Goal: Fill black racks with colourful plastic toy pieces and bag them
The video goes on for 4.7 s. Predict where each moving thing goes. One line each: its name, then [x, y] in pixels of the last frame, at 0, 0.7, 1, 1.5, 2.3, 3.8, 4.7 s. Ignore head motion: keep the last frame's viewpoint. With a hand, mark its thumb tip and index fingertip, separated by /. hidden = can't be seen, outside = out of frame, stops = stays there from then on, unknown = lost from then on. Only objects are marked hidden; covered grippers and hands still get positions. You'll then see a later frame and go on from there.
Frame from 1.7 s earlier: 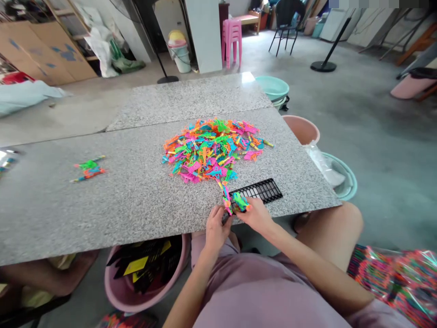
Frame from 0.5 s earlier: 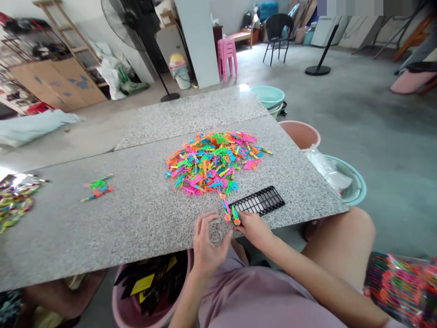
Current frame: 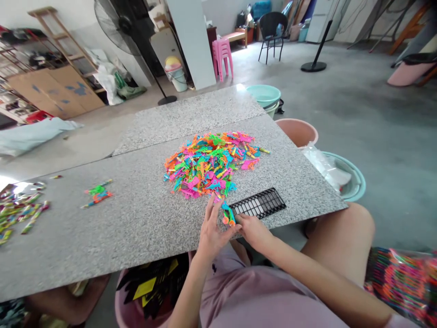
pink and blue toy gun: [216, 187] [197, 211] [194, 208] [195, 211] [191, 211] [197, 231] [203, 191]
left hand: [238, 225]/[225, 201] [198, 209]/[197, 206] [212, 214]/[213, 204] [217, 202]/[218, 204] [200, 212]/[191, 217] [209, 228]/[209, 226] [216, 203]/[212, 198]
right hand: [236, 226]/[235, 227] [244, 223]/[238, 222] [233, 208]/[228, 207] [232, 211]/[225, 211] [219, 208]/[216, 208] [231, 234]/[213, 222] [214, 199]/[213, 195]

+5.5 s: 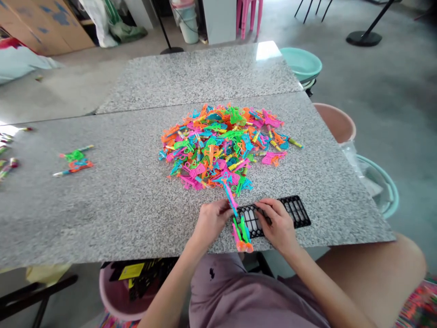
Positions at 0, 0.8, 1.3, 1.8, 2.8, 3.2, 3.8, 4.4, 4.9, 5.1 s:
black plastic slotted rack: [271, 218] [272, 217] [274, 219] [275, 218] [279, 221] [279, 227] [282, 222] [277, 227] [278, 227] [285, 237]
pink and blue toy gun: [230, 198] [232, 208] [234, 207] [233, 218] [234, 207] [233, 205] [245, 209] stops
green and blue toy gun: [243, 184] [243, 184] [243, 184] [243, 184] [243, 184] [243, 184] [243, 184] [239, 181] [262, 190] [275, 200]
left hand: [234, 211]/[234, 216] [231, 213]/[235, 217] [233, 213]/[235, 216] [231, 214]/[237, 212] [233, 212]/[238, 212] [233, 215]/[237, 213] [250, 250]/[249, 237] [244, 254]/[228, 228] [241, 238]/[230, 221] [233, 249]/[220, 221]
right hand: [260, 213]/[254, 204] [261, 214]/[255, 207] [243, 248]/[241, 223] [247, 247]/[246, 222] [245, 249]/[238, 228] [252, 252]/[251, 223] [249, 241]/[243, 232] [251, 174]/[245, 177] [272, 204]/[272, 201] [282, 224]/[278, 219]

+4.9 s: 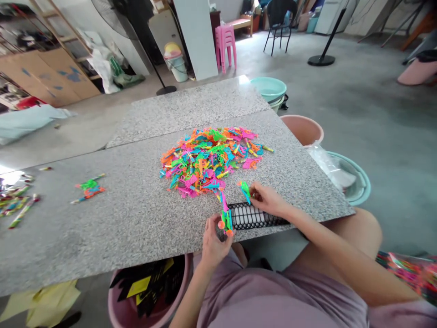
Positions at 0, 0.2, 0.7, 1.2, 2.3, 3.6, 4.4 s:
green and blue toy gun: [245, 190] [252, 195] [261, 229] [282, 233] [275, 214] [285, 221] [285, 222]
left hand: [231, 232]/[220, 218] [222, 237]/[209, 216] [241, 258]/[236, 229] [276, 243]/[283, 242] [272, 223]/[279, 220] [305, 242]/[294, 224] [293, 245]/[282, 218]
right hand: [251, 199]/[251, 196] [253, 208]/[252, 207] [270, 258]/[265, 258] [287, 241]/[288, 241] [277, 219]/[281, 226] [295, 222]/[299, 231] [293, 228]/[290, 229]

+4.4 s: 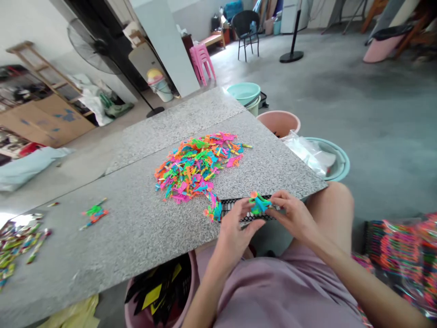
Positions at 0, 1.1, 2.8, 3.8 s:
black plastic slotted rack: [242, 210] [242, 210] [242, 210] [235, 197]
green and blue toy gun: [259, 205] [216, 199] [211, 203] hidden
pink and orange toy gun: [234, 161] [234, 161] [235, 176] [227, 203]
left hand: [260, 220]/[251, 200] [213, 212]/[221, 208] [210, 211]/[217, 202] [213, 209]/[218, 198]
right hand: [266, 208]/[265, 210] [221, 198]/[219, 197] [235, 169]/[230, 170] [227, 212]/[226, 210]

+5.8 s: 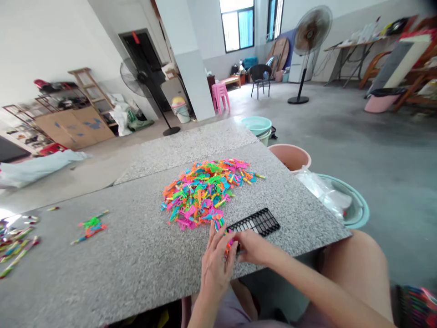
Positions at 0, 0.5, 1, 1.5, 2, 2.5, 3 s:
blue and orange toy gun: hidden [232, 181] [250, 217] [228, 224] [226, 229] [228, 233] [230, 230]
blue and pink toy gun: hidden hidden hidden hidden [217, 201] [239, 203] [243, 236]
right hand: [240, 245]/[234, 242] [240, 189]/[237, 190] [246, 226]/[244, 222] [228, 226]/[225, 223] [225, 205]/[218, 204] [250, 211]/[249, 206] [242, 249]/[243, 250]

